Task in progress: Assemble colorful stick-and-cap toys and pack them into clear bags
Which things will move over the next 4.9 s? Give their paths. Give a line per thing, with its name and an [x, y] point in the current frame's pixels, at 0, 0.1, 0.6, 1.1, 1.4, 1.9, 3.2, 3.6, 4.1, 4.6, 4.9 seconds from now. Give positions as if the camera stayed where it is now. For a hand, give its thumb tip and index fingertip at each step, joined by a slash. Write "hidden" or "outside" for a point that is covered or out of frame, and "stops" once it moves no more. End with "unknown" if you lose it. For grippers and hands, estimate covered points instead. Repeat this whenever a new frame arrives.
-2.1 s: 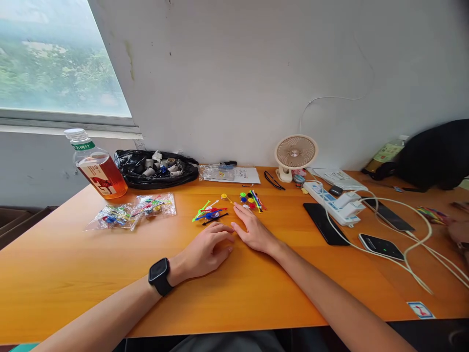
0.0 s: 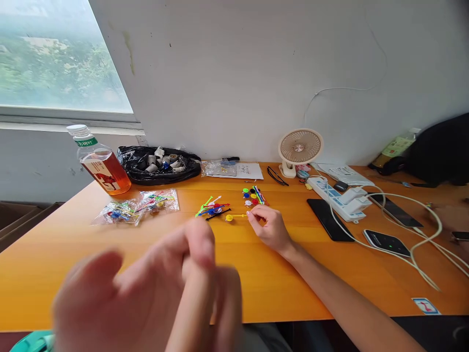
yellow stick-and-cap spinner: [229, 217] [234, 216] [231, 223] [230, 225] [231, 224] [231, 228] stops
left hand: outside/[229, 254] [207, 222]/[230, 212] [229, 227]/[235, 219] [230, 228]/[234, 226] [230, 228]/[234, 226] [232, 232]/[235, 230] [234, 235]/[234, 230] [223, 214]/[225, 214] [217, 207]/[221, 205] [213, 203]/[214, 198] [216, 206]/[219, 202]
right hand: [248, 212]/[251, 224] [248, 212]/[250, 223] [239, 220]/[239, 227] [236, 225]/[232, 225] [237, 221]/[235, 224] [235, 225]/[233, 224] [234, 222]/[236, 224] [242, 209]/[240, 216] [248, 203]/[263, 226] [247, 205]/[254, 229] [245, 208]/[252, 230]

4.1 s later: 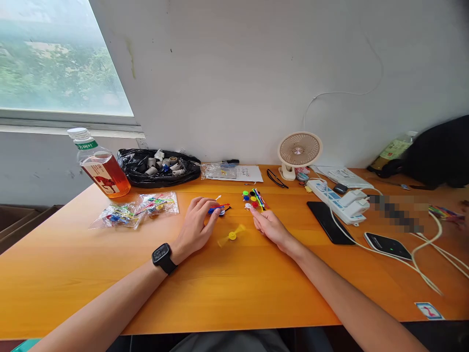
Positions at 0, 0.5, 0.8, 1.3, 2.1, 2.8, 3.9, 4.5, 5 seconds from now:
blue stick-and-cap spinner: [212, 212] hidden hidden hidden hidden hidden hidden [217, 215] [227, 228]
red stick-and-cap spinner: [223, 207] [223, 207] [223, 207] [223, 207] [223, 207] [223, 207] [223, 207] [226, 213] [235, 224]
white stick-and-cap spinner: [218, 198] [216, 199] [220, 201] [221, 202] [223, 205] [223, 205] [223, 205] [226, 206] hidden
black stick spinner with clear cap: [222, 212] [222, 212] [222, 212] [222, 212] [222, 212] [222, 212] [222, 212] [226, 219] [239, 227]
left hand: [218, 210]/[222, 208] [214, 206]/[215, 201] [217, 209]/[220, 204] [217, 209]/[221, 204] [219, 210]/[224, 207] [219, 211]/[224, 207] [219, 212]/[225, 208] [223, 217]/[227, 208] [236, 240]/[239, 221]
right hand: [249, 206]/[264, 229] [248, 208]/[255, 232] [246, 211]/[253, 233] [246, 211]/[253, 233] [246, 211]/[253, 233] [245, 212]/[253, 234] [245, 212]/[252, 234] [241, 219]/[249, 235] [237, 230]/[236, 219]

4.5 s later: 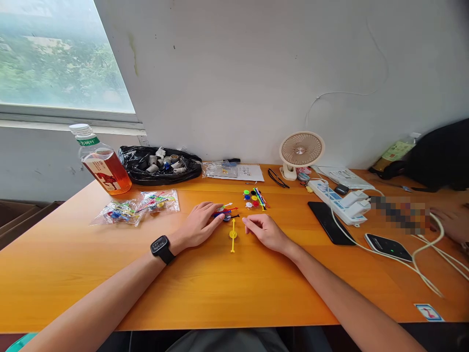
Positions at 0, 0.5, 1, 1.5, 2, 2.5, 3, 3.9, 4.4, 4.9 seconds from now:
blue stick-and-cap spinner: [218, 214] [228, 227] [229, 226] [229, 231] [228, 236] stops
red stick-and-cap spinner: [228, 212] [237, 223] [236, 224] [237, 230] [241, 236] stops
white stick-and-cap spinner: [226, 205] hidden hidden hidden hidden [233, 228] stops
black stick spinner with clear cap: [227, 218] [241, 226] [245, 228] [245, 233] [244, 238] [246, 242] [248, 246] stops
clear plastic bag: [220, 170] [220, 170] [220, 170] [220, 170] [220, 170] [220, 170] [225, 170] [226, 180] [237, 156] [235, 161]
left hand: [224, 216]/[228, 207] [237, 239]/[240, 221] [229, 232]/[235, 221] [229, 228]/[236, 220] [237, 260]/[242, 220] [231, 225]/[234, 207] [221, 182]/[217, 182] [216, 179]/[219, 165] [221, 161]/[216, 149] [219, 177]/[221, 156]
right hand: [242, 219]/[250, 235] [238, 230]/[237, 218] [237, 237]/[233, 221] [235, 239]/[234, 222] [233, 245]/[236, 230] [234, 243]/[231, 220] [250, 185]/[245, 178] [239, 176]/[236, 170] [253, 153]/[255, 152] [254, 155]/[257, 153]

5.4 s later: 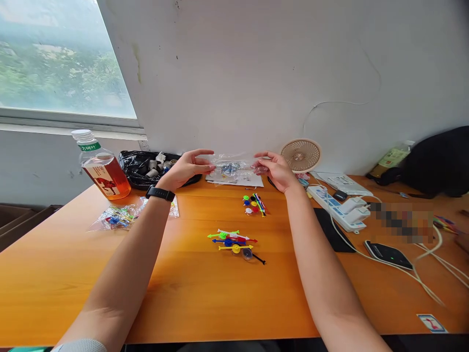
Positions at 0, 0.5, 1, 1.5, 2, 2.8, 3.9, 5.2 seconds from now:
white stick-and-cap spinner: [233, 235] [233, 235] [233, 235] [233, 235] [233, 235] [233, 235] [232, 231] [231, 180]
clear plastic bag: [234, 168] [235, 174] [232, 190] [235, 186] [244, 185] [235, 165] [220, 181] [220, 183]
left hand: [215, 168]/[216, 154] [214, 155]/[212, 163] [244, 170]/[240, 171] [240, 174]/[238, 177] [241, 169]/[239, 170] [245, 171]/[246, 154] [228, 186]/[223, 178] [233, 189]/[230, 178]
right hand: [255, 160]/[255, 157] [252, 159]/[258, 155] [239, 165]/[242, 159] [250, 147]/[241, 149] [254, 187]/[229, 166] [231, 175]/[239, 140] [225, 231]/[223, 230] [233, 168]/[237, 171]

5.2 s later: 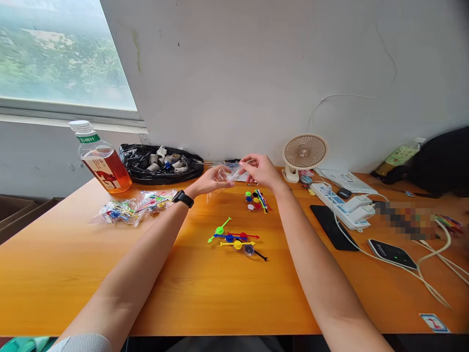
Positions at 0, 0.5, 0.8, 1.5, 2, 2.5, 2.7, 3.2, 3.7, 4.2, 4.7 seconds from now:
green stick-and-cap spinner: [219, 231] [219, 231] [220, 231] [238, 162] [227, 178] [212, 190] [210, 191] [208, 189] [212, 188] [210, 186] [210, 190]
blue stick-and-cap spinner: [229, 239] [229, 239] [229, 239] [229, 239] [229, 239] [229, 239] [229, 238] [215, 208] [232, 168] [220, 173] [215, 187]
white stick-and-cap spinner: [234, 175] [214, 189] hidden hidden hidden hidden hidden hidden hidden hidden hidden
left hand: [235, 185]/[232, 174] [230, 184]/[229, 179] [230, 184]/[228, 179] [229, 188]/[229, 179] [231, 185]/[231, 177] [228, 183]/[226, 176] [227, 186]/[225, 178] [225, 183]/[228, 178] [228, 184]/[228, 176] [231, 179]/[232, 172] [229, 177]/[229, 161]
right hand: [236, 163]/[240, 166] [228, 186]/[228, 187] [228, 229]/[227, 224] [246, 159]/[246, 161] [237, 165]/[235, 170] [230, 216]/[232, 215] [224, 239]/[224, 233] [212, 202]/[217, 201] [236, 157]/[238, 164] [225, 162]/[227, 169] [225, 178]/[228, 179]

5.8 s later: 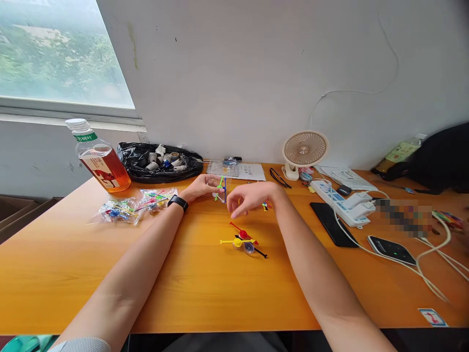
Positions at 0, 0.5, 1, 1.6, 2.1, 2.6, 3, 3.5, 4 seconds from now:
yellow stick-and-cap spinner: [237, 242] [237, 242] [237, 242] [237, 242] [237, 242] [224, 171] [238, 163] [241, 150] [233, 180]
green stick-and-cap spinner: [221, 186] [223, 188] [231, 190] [230, 189] [228, 187] [229, 188] stops
blue stick-and-cap spinner: [224, 192] [230, 192] [236, 192] [235, 192] [233, 189] [234, 190] stops
red stick-and-cap spinner: [243, 235] [229, 207] [235, 166] [225, 185] [232, 185] [227, 184] [224, 183] stops
clear plastic bag: [218, 188] [219, 187] [227, 189] stops
left hand: [224, 192]/[223, 183] [228, 196]/[227, 184] [237, 199]/[234, 187] [235, 194]/[236, 187] [234, 194]/[232, 183] unknown
right hand: [232, 222]/[233, 214] [228, 201]/[229, 197] [238, 158]/[241, 159] [232, 164]/[232, 168] [234, 253]/[228, 241] [227, 161]/[224, 162] [236, 153]/[235, 154] [244, 142]/[240, 141] [227, 168]/[228, 173]

